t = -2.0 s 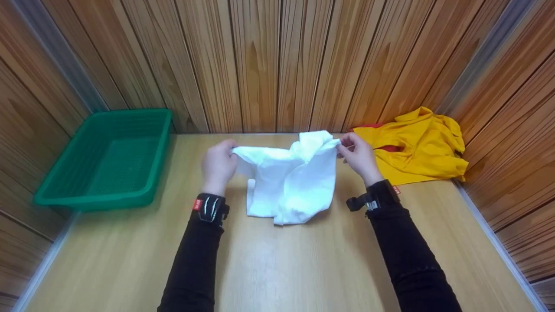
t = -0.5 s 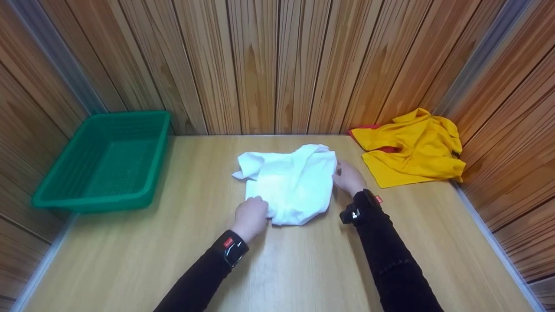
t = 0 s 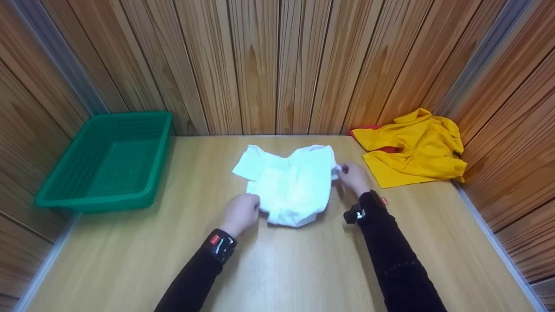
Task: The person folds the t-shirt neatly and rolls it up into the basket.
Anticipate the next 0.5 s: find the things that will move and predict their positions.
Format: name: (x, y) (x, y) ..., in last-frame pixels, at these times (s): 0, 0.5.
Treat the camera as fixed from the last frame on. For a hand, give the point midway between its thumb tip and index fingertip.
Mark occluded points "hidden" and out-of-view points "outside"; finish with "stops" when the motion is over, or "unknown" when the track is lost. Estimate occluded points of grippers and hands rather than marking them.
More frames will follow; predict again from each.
left hand: (259, 210) (225, 183)
right hand: (342, 171) (376, 146)

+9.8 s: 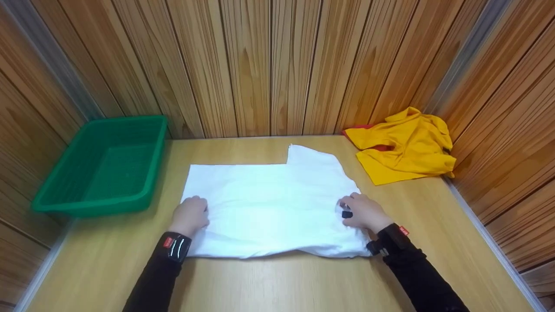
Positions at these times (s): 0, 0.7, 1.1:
left hand: (209, 219) (210, 219) (209, 203)
right hand: (345, 215) (344, 218) (351, 194)

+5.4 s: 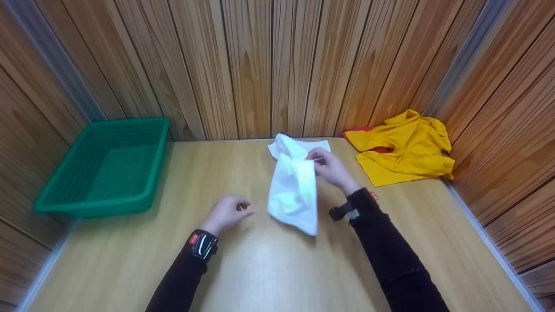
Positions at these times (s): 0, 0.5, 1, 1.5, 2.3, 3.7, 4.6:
white t-shirt: (295, 184) (303, 170) (299, 169) (314, 184) (312, 191) (296, 187) (273, 195)
left hand: (257, 211) (246, 196) (247, 190) (246, 195) (264, 194) (245, 174) (195, 166)
right hand: (311, 162) (314, 133) (313, 134) (338, 145) (335, 186) (353, 180) (372, 177)

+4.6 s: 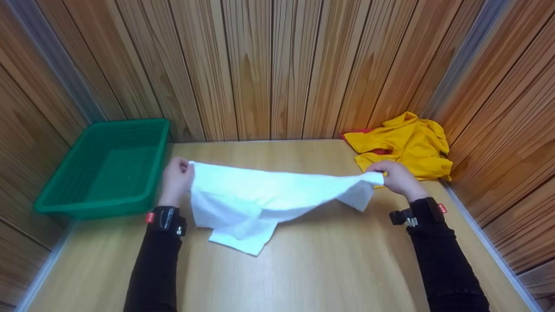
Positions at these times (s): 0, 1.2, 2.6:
white t-shirt: (273, 196) (281, 208) (275, 195)
left hand: (195, 166) (209, 207) (195, 151)
right hand: (371, 178) (373, 206) (357, 144)

